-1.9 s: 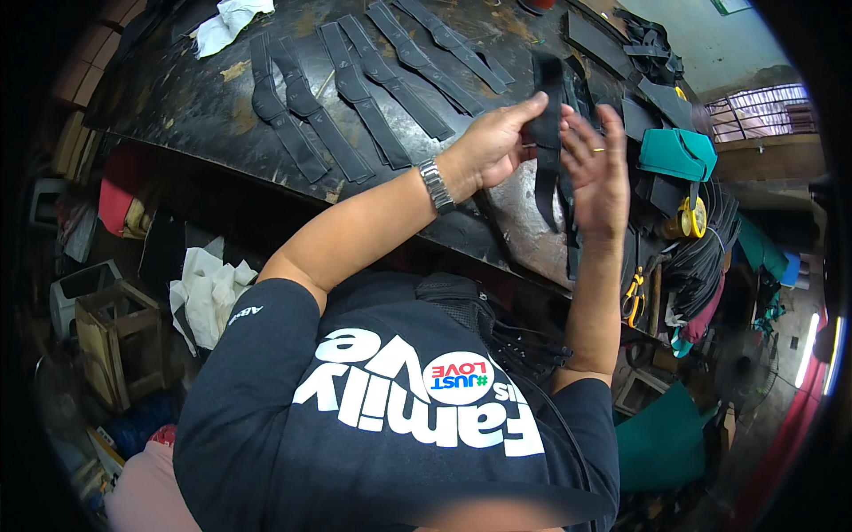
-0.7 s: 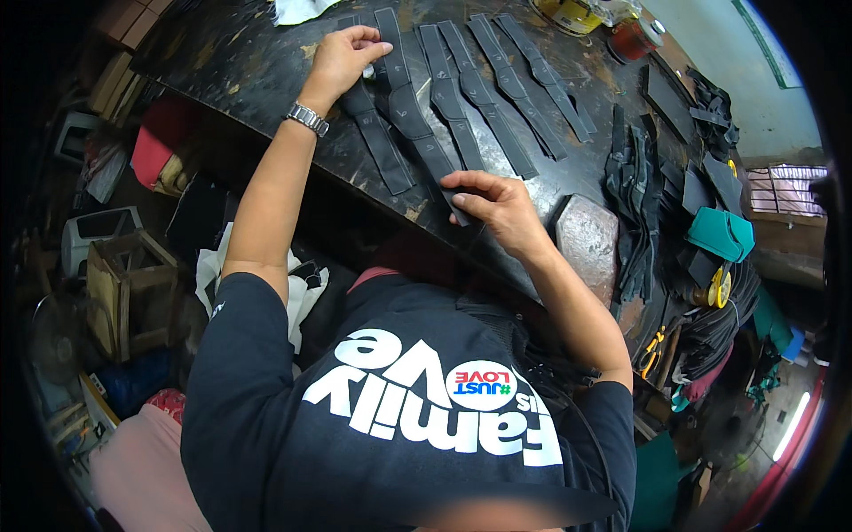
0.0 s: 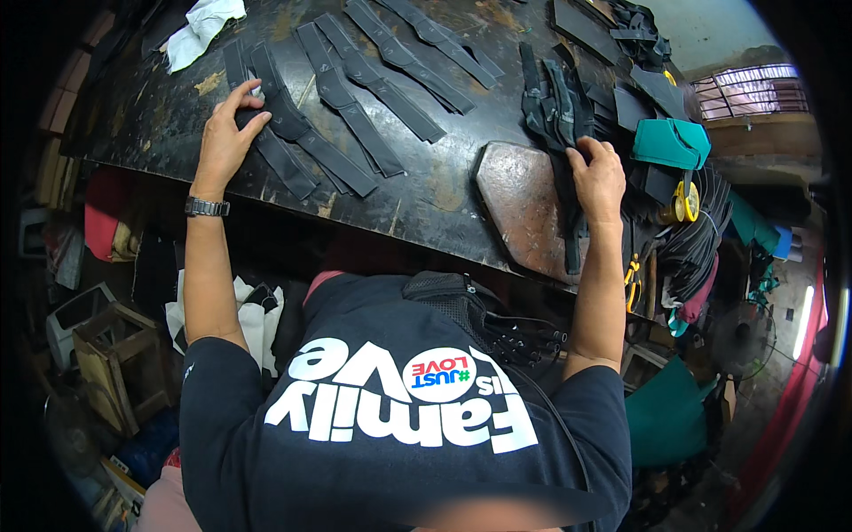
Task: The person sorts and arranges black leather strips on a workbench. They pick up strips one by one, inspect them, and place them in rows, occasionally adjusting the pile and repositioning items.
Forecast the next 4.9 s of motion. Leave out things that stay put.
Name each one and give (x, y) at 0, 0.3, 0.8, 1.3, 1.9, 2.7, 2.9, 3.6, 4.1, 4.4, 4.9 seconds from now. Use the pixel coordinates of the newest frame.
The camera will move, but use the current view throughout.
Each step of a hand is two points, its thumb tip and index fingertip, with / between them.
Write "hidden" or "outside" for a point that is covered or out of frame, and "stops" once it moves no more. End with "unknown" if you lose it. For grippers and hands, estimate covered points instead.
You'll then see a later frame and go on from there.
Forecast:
black leather strip: hidden hidden (577, 156) (558, 176) (423, 243) (441, 278) (459, 309) (482, 330) (419, 272) (381, 172) (314, 162)
left hand: (265, 116)/(257, 80) (281, 106)/(281, 71) (504, 177)/(513, 158) (395, 273)/(384, 262) (294, 441)/(292, 436) (305, 452)/(305, 447) (305, 453)/(307, 448) (295, 435)/(301, 429) (416, 292)/(433, 252) (380, 165)/(416, 163) (266, 107)/(286, 92)
right hand: (569, 146)/(577, 141) (568, 147)/(576, 148) (582, 133)/(581, 128) (544, 151)/(529, 139) (414, 301)/(406, 290) (455, 315)/(450, 312) (480, 329)/(477, 327) (503, 359)/(494, 353) (472, 292)/(457, 287) (422, 157)/(424, 86) (370, 214)/(364, 179)

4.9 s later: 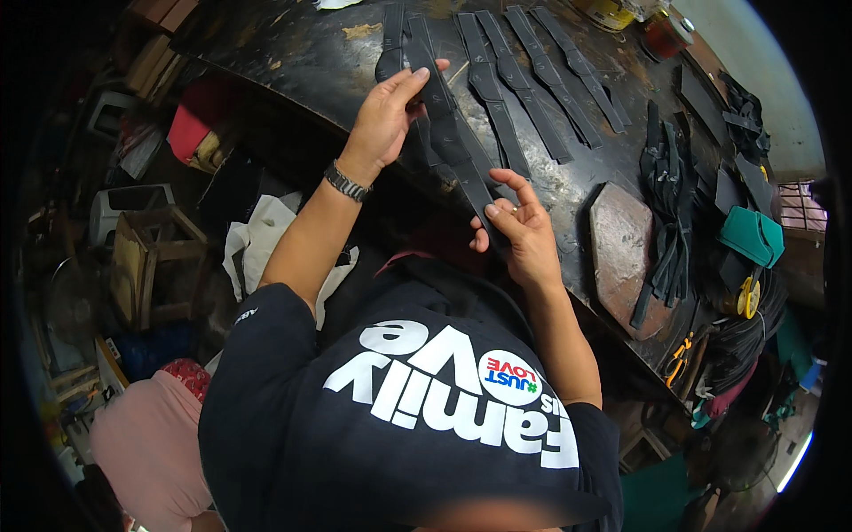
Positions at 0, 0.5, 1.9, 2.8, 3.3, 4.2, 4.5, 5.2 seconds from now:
black leather strip: (450, 140) (452, 141) (397, 79) stops
black leather strip: hidden hidden hidden hidden hidden hidden (676, 233) (657, 239)
left hand: (421, 73)/(441, 66) (429, 71)/(428, 80) (615, 497)/(627, 484) outside outside (542, 294)/(555, 286) (571, 346)/(585, 339) (625, 166)/(636, 185)
right hand: (488, 207)/(489, 174) (488, 212)/(484, 190) (651, 391)/(648, 361) (408, 308)/(431, 269) (396, 242)/(403, 219) (654, 270)/(655, 277) (684, 203)/(688, 204) (651, 213)/(656, 203)

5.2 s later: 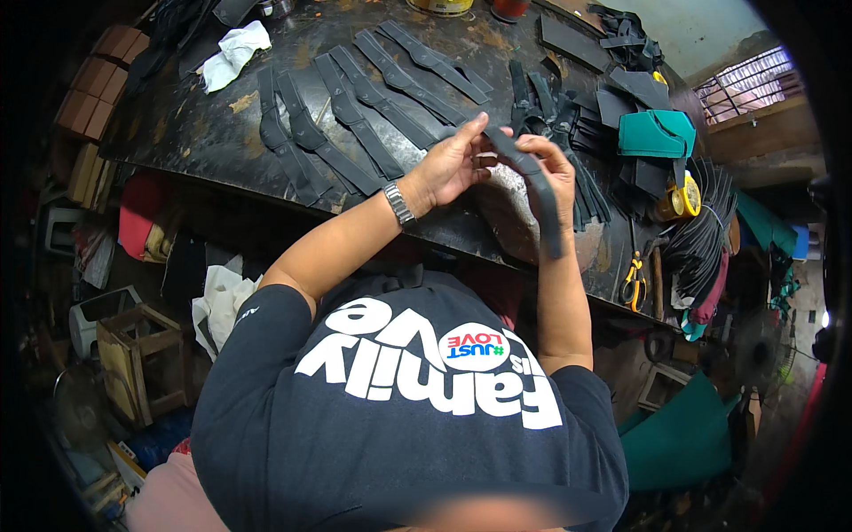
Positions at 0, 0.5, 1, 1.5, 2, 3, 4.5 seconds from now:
black leather strip: (532, 176) (458, 153) (316, 133) (275, 136) stops
black leather strip: hidden hidden hidden hidden (568, 156) (371, 139) (308, 130)
left hand: (487, 127)/(507, 140) (449, 119)/(459, 119) (300, 68)/(302, 64) (298, 72)/(286, 47) (478, 166)/(487, 150) (343, 98)/(347, 106) (373, 298)/(378, 285)
right hand: (529, 157)/(528, 147) (489, 192)/(489, 169) (364, 173)/(360, 166) (427, 156)/(429, 139) (583, 171)/(585, 160) (405, 168)/(405, 145) (421, 283)/(425, 282)

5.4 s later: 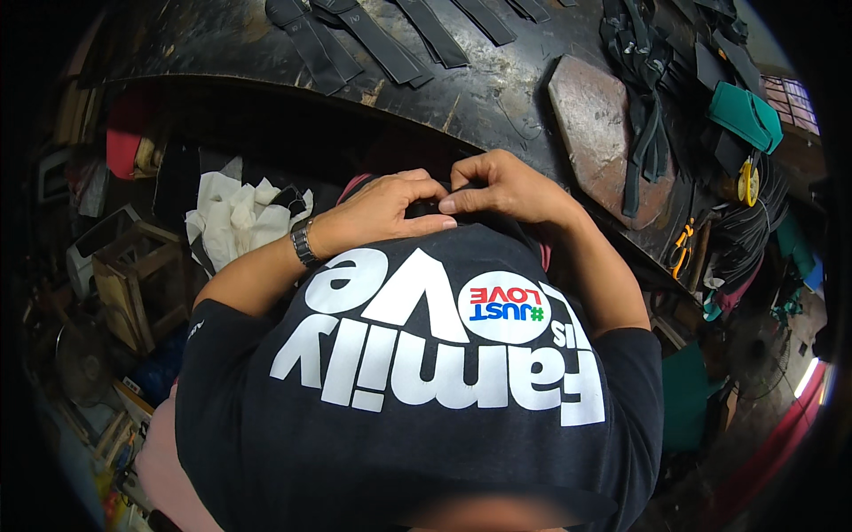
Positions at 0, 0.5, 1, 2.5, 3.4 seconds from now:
black leather strip: hidden hidden hidden (635, 100) (645, 62)
left hand: (442, 229)/(438, 203) (410, 230)/(402, 206) (403, 221)/(414, 196) (548, 97)/(566, 77) (619, 73)/(641, 47)
right hand: (444, 210)/(467, 207) (455, 197)/(485, 204) (470, 200)/(459, 163) (639, 90)/(651, 105) (649, 77)/(662, 67)

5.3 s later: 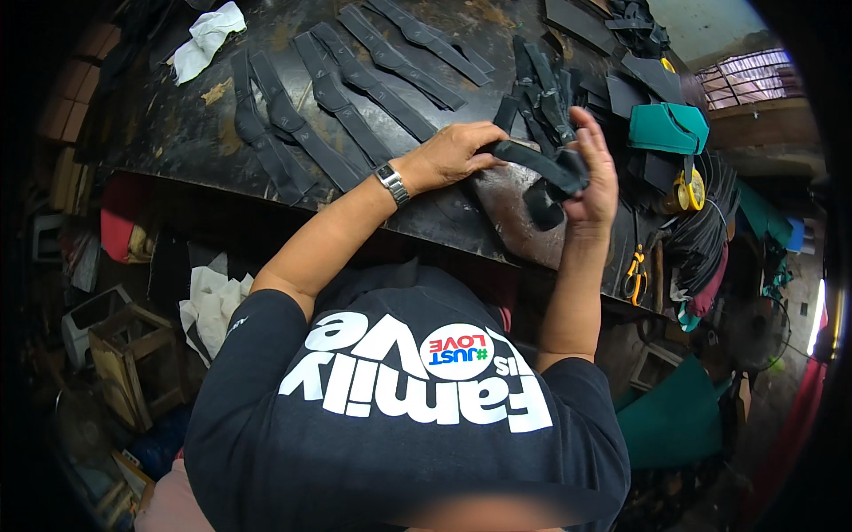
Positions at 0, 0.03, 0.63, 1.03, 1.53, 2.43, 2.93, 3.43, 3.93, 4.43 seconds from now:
black leather strip: (556, 170) (556, 172) (507, 134) (496, 112) (501, 123) (475, 135) (478, 143) (385, 118) (329, 125) (335, 114)
left hand: (497, 154)/(506, 138) (498, 154)/(504, 138) (502, 158)/(491, 143) (502, 164)/(482, 151) (506, 176)/(490, 162) (490, 167)/(493, 145) (461, 139)/(460, 126) (343, 67)/(345, 68) (284, 66)/(281, 67) (297, 57)/(291, 56)
right hand: (573, 133)/(564, 113) (591, 134)/(585, 112) (505, 167)/(500, 142) (555, 163)/(547, 148) (569, 163)/(560, 146) (489, 175)/(491, 143) (518, 160)/(523, 152) (458, 179)/(456, 175) (392, 170)/(384, 149) (398, 164)/(389, 155)

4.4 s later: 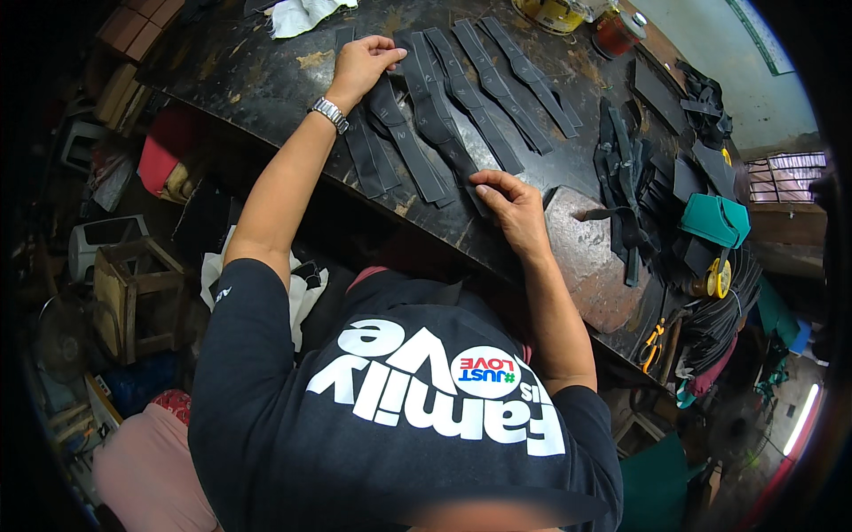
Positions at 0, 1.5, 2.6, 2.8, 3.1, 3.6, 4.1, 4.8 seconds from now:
black leather strip: (434, 122) (433, 104) (433, 104) (433, 104) (433, 104) hidden hidden hidden
black leather strip: (623, 226) (623, 226) (562, 192) (539, 176) (519, 171) (437, 104) (430, 102) (430, 102)
black leather strip: hidden hidden hidden hidden hidden hidden (610, 154) (590, 198)
left hand: (403, 52)/(396, 49) (417, 40)/(410, 17) (552, 209)/(553, 211) (527, 171)/(532, 169) (509, 154)/(512, 146) (413, 46)/(407, 44) (431, 73)/(422, 41) (587, 209)/(593, 186)
right hand: (478, 189)/(471, 178) (514, 191)/(508, 169) (579, 195)/(583, 164) (545, 213)/(551, 180) (529, 209)/(534, 185) (479, 170)/(479, 148) (591, 180)/(600, 169) (611, 203)/(605, 189)

